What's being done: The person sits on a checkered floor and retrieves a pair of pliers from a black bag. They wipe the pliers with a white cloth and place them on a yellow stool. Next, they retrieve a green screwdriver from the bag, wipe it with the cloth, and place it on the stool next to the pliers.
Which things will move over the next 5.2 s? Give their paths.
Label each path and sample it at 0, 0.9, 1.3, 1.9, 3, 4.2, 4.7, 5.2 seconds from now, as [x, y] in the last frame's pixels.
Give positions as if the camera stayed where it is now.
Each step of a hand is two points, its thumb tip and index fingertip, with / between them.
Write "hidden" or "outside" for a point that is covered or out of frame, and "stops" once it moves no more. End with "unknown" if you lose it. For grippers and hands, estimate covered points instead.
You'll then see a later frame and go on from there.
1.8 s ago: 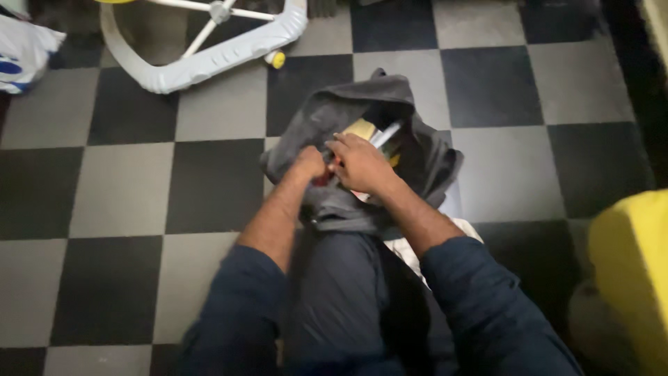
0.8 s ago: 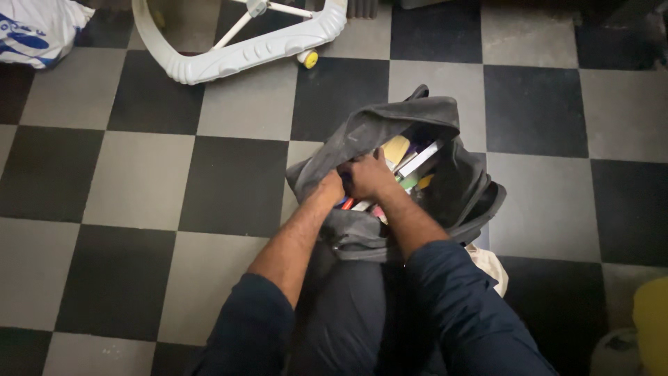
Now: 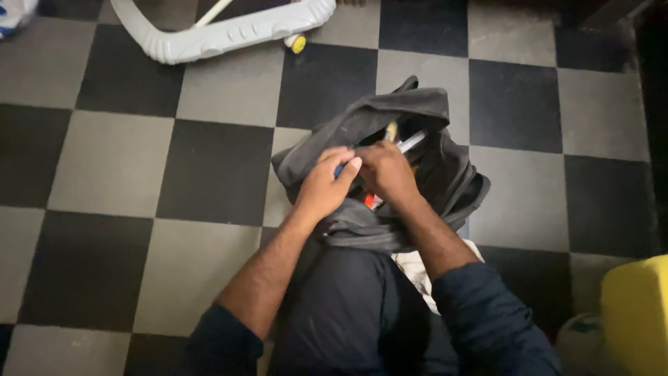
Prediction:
blue-handled pliers: [350, 167] [414, 200] [499, 242] [513, 273] [514, 244] [496, 223] [494, 217] [488, 213]
white cloth: [423, 269] [423, 269] [423, 269] [423, 269] [423, 269] [434, 258] [502, 284] [499, 262]
left hand: [356, 163]/[355, 158] [405, 188]/[418, 178] [490, 227]/[497, 207] [518, 259]/[533, 244] [518, 255]/[518, 242] [495, 213]/[511, 197] [493, 206]/[510, 188] [489, 207]/[501, 187]
right hand: [357, 169]/[353, 158] [402, 212]/[410, 196] [502, 250]/[512, 241] [537, 292]/[550, 274] [533, 268]/[536, 244] [457, 278]/[482, 261] [531, 296]/[537, 286] [563, 282]/[548, 279]

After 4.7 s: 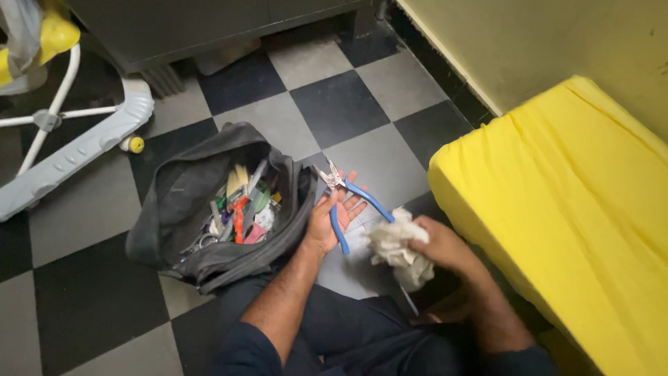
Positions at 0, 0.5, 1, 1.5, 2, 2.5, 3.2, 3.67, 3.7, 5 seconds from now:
blue-handled pliers: [343, 198] [340, 198] [344, 198] [349, 216] [355, 213] [359, 212] [358, 215] [358, 210] [357, 209] [352, 221]
white cloth: [401, 248] [394, 232] [398, 205] [364, 195] [369, 188] [381, 241] [393, 209] [395, 271] [393, 268] [374, 237]
left hand: [335, 191]/[343, 172] [335, 193]/[340, 175] [333, 188]/[344, 170] [358, 215]/[362, 182] [361, 221]/[370, 189] [363, 224]/[369, 188] [361, 200]/[366, 185] [357, 202]/[366, 184] [357, 202]/[366, 184] [357, 208]/[363, 197]
right hand: [405, 241]/[410, 232] [424, 218]/[418, 223] [407, 206]/[410, 188] [354, 202]/[346, 171] [368, 220]/[359, 194] [373, 219]/[377, 202] [376, 222]/[386, 196] [383, 220]/[366, 214] [381, 221]/[366, 213] [377, 236]/[386, 215]

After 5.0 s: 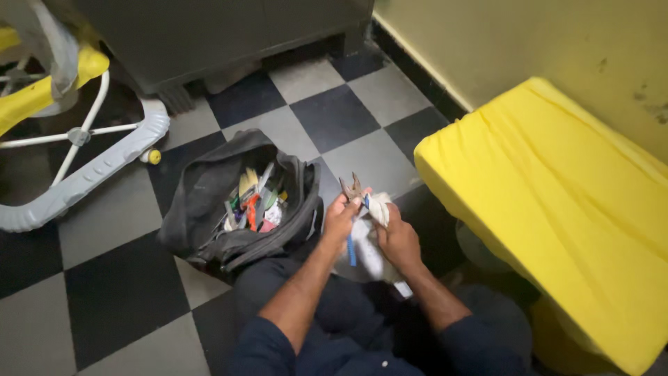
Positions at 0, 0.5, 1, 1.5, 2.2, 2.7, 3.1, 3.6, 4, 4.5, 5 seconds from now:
blue-handled pliers: [355, 211] [364, 196] [359, 194] [350, 185] [359, 209] [352, 206] [366, 208] [361, 221] [369, 217] [352, 204] [359, 214]
white cloth: [375, 228] [387, 244] [376, 230] [380, 205] [375, 187] [370, 190] [390, 221] [381, 226] [388, 210] [374, 208] [376, 202]
left hand: [359, 199]/[364, 190] [367, 200]/[374, 191] [362, 193]/[369, 187] [348, 184]/[351, 177] [370, 218]/[368, 186] [358, 218]/[363, 187] [368, 222]/[369, 193] [370, 230]/[376, 199] [374, 231]/[383, 201] [358, 217]/[358, 187] [351, 194]/[371, 193]
right hand: [377, 224]/[385, 205] [392, 209]/[376, 206] [378, 210]/[383, 196] [392, 210]/[401, 203] [365, 178]/[372, 158] [368, 216]/[361, 196] [400, 189]/[395, 183] [364, 184]/[365, 176] [387, 164]/[396, 157] [365, 223]/[364, 210] [361, 200]/[361, 187]

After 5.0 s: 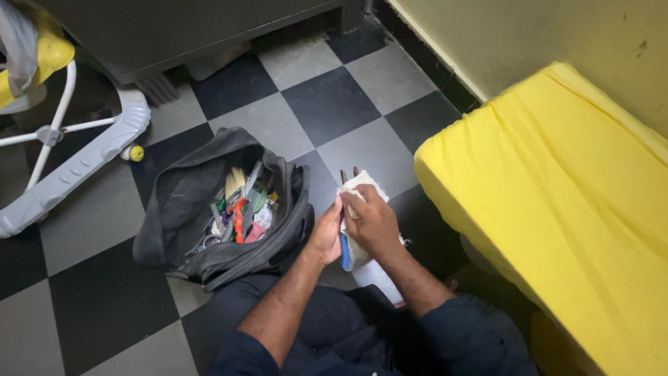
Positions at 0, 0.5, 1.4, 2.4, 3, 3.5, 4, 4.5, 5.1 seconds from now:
blue-handled pliers: [345, 217] [336, 200] [329, 200] [328, 200] [341, 197] [338, 203] [335, 200] [326, 194] [331, 198]
white cloth: [361, 209] [360, 231] [352, 212] [361, 213] [351, 216] [385, 222] [347, 223] [365, 253] [370, 239]
left hand: [336, 197]/[358, 193] [321, 189]/[336, 176] [314, 184]/[334, 182] [325, 190]/[345, 183] [318, 187]/[340, 177] [321, 187]/[332, 176] [317, 186]/[338, 181] [298, 181]/[315, 180] [309, 183]/[324, 179]
right hand: [345, 207]/[344, 193] [339, 223]/[350, 226] [334, 234]/[328, 215] [342, 228]/[342, 203] [347, 233]/[355, 216] [380, 218]/[391, 197] [349, 237]/[338, 201] [359, 243]/[353, 219] [369, 235]/[370, 207]

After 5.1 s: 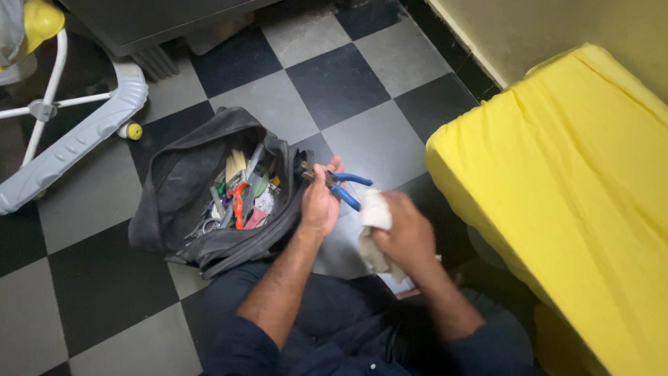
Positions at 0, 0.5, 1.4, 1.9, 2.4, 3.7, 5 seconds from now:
blue-handled pliers: [337, 184] [352, 185] [356, 219] [350, 196] hidden [353, 232] [352, 219]
white cloth: [376, 230] [378, 226] [368, 206] [365, 222] [369, 220] [380, 235] [370, 238]
left hand: [314, 168]/[330, 164] [337, 171]/[350, 172] [351, 189]/[367, 179] [333, 181]/[349, 167] [357, 192]/[369, 182] [358, 192]/[371, 179] [353, 184]/[368, 180]
right hand: [375, 226]/[377, 196] [375, 217]/[380, 198] [369, 204]/[369, 175] [359, 226]/[352, 197] [379, 208]/[380, 169] [374, 205]/[373, 197] [380, 196]/[376, 188]

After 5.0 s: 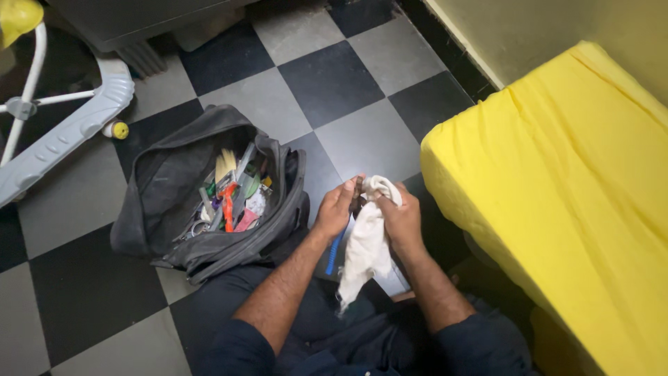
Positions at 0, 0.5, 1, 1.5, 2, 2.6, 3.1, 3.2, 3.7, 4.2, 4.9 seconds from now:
blue-handled pliers: [348, 219] [339, 246] [336, 260] [345, 233] [342, 227] [344, 224] [336, 203] [341, 202] [344, 206] [354, 227] [354, 228]
white cloth: [366, 238] [368, 227] [374, 233] [353, 212] [357, 243] [361, 242] [346, 222] [349, 225] [359, 240] [364, 230] [367, 215]
left hand: [349, 184]/[364, 180] [363, 197]/[352, 169] [378, 211]/[362, 172] [342, 183]/[360, 186] [331, 178]/[346, 191] [334, 176]/[345, 189] [320, 169]/[334, 182] [312, 166]/[327, 179] [312, 169]/[327, 188] [348, 184]/[359, 173] [342, 183]/[361, 170]
right hand: [377, 196]/[373, 189] [373, 206]/[363, 186] [383, 192]/[378, 184] [360, 206]/[352, 187] [347, 216]/[352, 202] [354, 215]/[356, 207] [342, 219]/[344, 196] [337, 226]/[343, 202] [342, 225]/[344, 217] [356, 206]/[359, 194] [355, 204]/[362, 198]

